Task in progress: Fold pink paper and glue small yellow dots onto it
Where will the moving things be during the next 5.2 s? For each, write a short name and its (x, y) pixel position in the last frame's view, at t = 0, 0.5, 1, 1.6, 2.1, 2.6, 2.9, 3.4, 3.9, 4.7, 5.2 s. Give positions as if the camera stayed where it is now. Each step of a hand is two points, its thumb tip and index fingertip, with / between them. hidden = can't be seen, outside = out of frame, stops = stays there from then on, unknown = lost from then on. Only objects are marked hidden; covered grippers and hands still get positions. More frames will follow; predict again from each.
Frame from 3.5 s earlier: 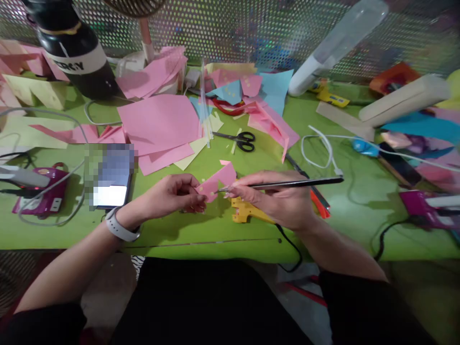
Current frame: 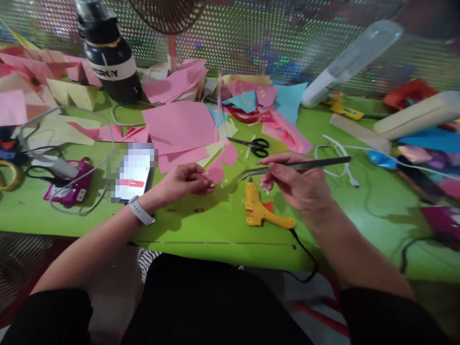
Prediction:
folded pink paper cutout: (221, 163) (226, 156) (226, 154) (229, 157) (231, 159) (231, 172) (234, 175) (236, 175) (236, 176) (235, 178) (236, 181)
metal tweezers: (296, 167) (268, 173) (269, 174) (267, 176) (273, 178) (278, 178) (277, 179) (276, 179) (276, 179) (274, 180) (289, 175)
small yellow paper dot: (239, 179) (219, 181) (222, 180) (222, 184) (225, 188) (227, 186) (226, 188) (226, 189) (226, 188) hidden hidden
left hand: (214, 184)/(207, 180) (217, 183)/(211, 177) (219, 183)/(213, 177) (221, 186)/(216, 181) (221, 185)/(218, 183) (225, 190)/(219, 194) (226, 194)/(221, 197) (226, 195)/(222, 198) stops
right hand: (267, 167)/(263, 164) (250, 171)/(246, 175) (249, 173)/(246, 176) (245, 175)/(242, 177) (247, 178)/(246, 180) (253, 178)/(251, 177) (251, 179)/(250, 179) (248, 179)/(249, 180) (248, 179)/(248, 181) (248, 181)/(248, 180) (267, 173)/(260, 171)

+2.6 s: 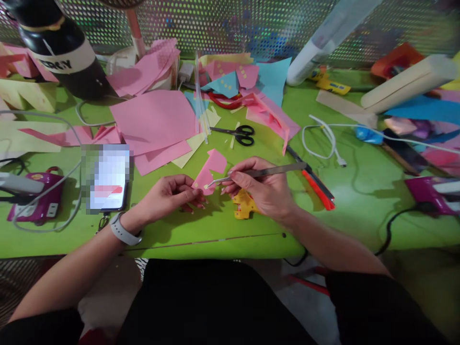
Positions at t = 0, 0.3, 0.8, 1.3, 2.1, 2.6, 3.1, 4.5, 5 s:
folded pink paper cutout: (210, 171) (213, 173) (215, 173) (215, 175) (214, 176) (215, 180) (197, 156) (182, 151) (188, 164)
metal tweezers: (257, 173) (256, 174) (255, 175) (254, 175) (252, 177) (267, 171) (292, 156) (252, 166) (252, 166)
yellow hot glue gun: (245, 205) (245, 205) (245, 205) (245, 205) (245, 205) (245, 205) (245, 205) (249, 198) (228, 199)
left hand: (204, 192)/(200, 195) (205, 196)/(203, 198) (205, 197)/(203, 199) (206, 198)/(204, 201) (205, 196)/(203, 202) (204, 198)/(201, 203) (183, 169)/(175, 181) (178, 178)/(169, 172) (180, 187)/(170, 183)
right hand: (231, 176)/(230, 175) (228, 177)/(229, 177) (226, 178)/(228, 178) (225, 178)/(227, 179) (225, 181)/(227, 178) (244, 170)/(239, 167) (271, 149)/(266, 154) (261, 205)/(255, 193) (219, 223)/(230, 210)

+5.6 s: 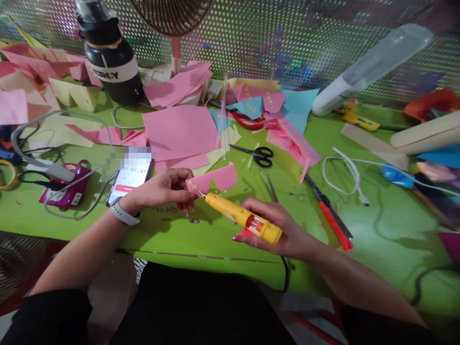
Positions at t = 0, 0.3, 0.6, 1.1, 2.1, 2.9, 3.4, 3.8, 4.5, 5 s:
folded pink paper cutout: (212, 179) (212, 180) (212, 180) (211, 181) (222, 186) (222, 187) (211, 166) (210, 165) (208, 166) (210, 170)
metal tweezers: (270, 187) (270, 187) (270, 187) (270, 187) (270, 187) (270, 187) (270, 187) (298, 185) (295, 178) (266, 193)
yellow hot glue gun: (243, 218) (243, 217) (242, 217) (241, 218) (256, 231) (276, 238) (248, 229) stops
left hand: (200, 201)/(194, 194) (201, 202)/(194, 194) (201, 201)/(194, 195) (202, 201)/(194, 195) (214, 213)/(205, 202) (210, 212)/(201, 203) (202, 189)/(194, 186) (200, 188)/(193, 185) (198, 189)/(192, 186) (201, 193)/(192, 189)
right hand: (232, 237)/(246, 228) (231, 238)/(246, 227) (232, 239)/(248, 228) (232, 241)/(249, 229) (246, 257)/(264, 242) (260, 264)/(271, 242) (268, 215)/(271, 204) (301, 188)/(302, 186) (273, 179)/(263, 174) (250, 196)/(242, 188)

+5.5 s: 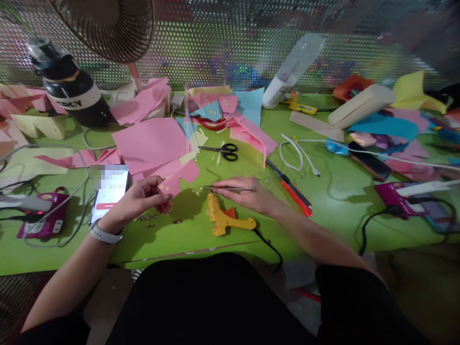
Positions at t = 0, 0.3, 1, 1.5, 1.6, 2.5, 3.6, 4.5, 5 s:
folded pink paper cutout: (180, 176) (179, 176) (186, 183) (188, 189) (188, 190) (191, 191) (189, 183) stops
metal tweezers: (230, 188) (230, 187) (232, 187) (214, 191) (214, 191) (216, 196) stops
small yellow paper dot: hidden hidden (195, 197) (180, 204) stops
left hand: (174, 198)/(168, 197) (175, 198)/(168, 197) (179, 203)/(175, 200) (183, 209)/(181, 207) (183, 210)/(182, 208) (185, 210)/(184, 209) (180, 207)/(176, 206) (181, 209)/(181, 208) (182, 211)/(180, 209)
right hand: (218, 192)/(211, 189) (218, 193)/(211, 190) (218, 192)/(214, 191) (203, 197)/(199, 196) (203, 197)/(199, 197) (204, 201)/(198, 201) (210, 194)/(206, 190) (212, 192)/(215, 187) (210, 194)/(213, 190)

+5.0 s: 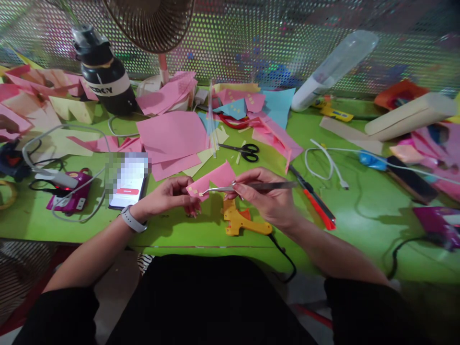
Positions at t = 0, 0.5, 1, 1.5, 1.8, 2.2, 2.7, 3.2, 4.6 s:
metal tweezers: (249, 187) (249, 188) (249, 188) (249, 191) (250, 192) (294, 183) (269, 184) (247, 195) (252, 191)
left hand: (201, 202)/(198, 200) (200, 202)/(197, 200) (201, 201)/(197, 200) (200, 201)/(196, 201) (200, 201)/(197, 203) (199, 198)/(193, 198) (200, 201)/(190, 200) (202, 203)/(194, 203) (191, 185)/(190, 199)
right hand: (233, 188)/(236, 185) (233, 188)/(235, 185) (233, 188)/(234, 186) (232, 191)/(233, 188) (232, 192)/(233, 188) (272, 177)/(265, 185) (247, 181)/(239, 186) (221, 191)/(236, 197) (229, 179)/(237, 181)

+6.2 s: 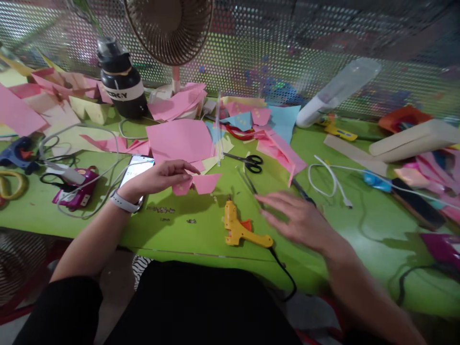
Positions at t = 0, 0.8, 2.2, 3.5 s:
folded pink paper cutout: (196, 183) (191, 197) (194, 199) (193, 170)
yellow hot glue gun: (239, 229) (258, 210) (236, 210) (240, 230)
left hand: (190, 178)/(198, 175) (187, 191)/(194, 185) (191, 195)/(198, 187) (187, 171)/(190, 162)
right hand: (265, 212)/(253, 197) (250, 227)/(255, 223) (226, 226)/(243, 224) (258, 196)/(262, 192)

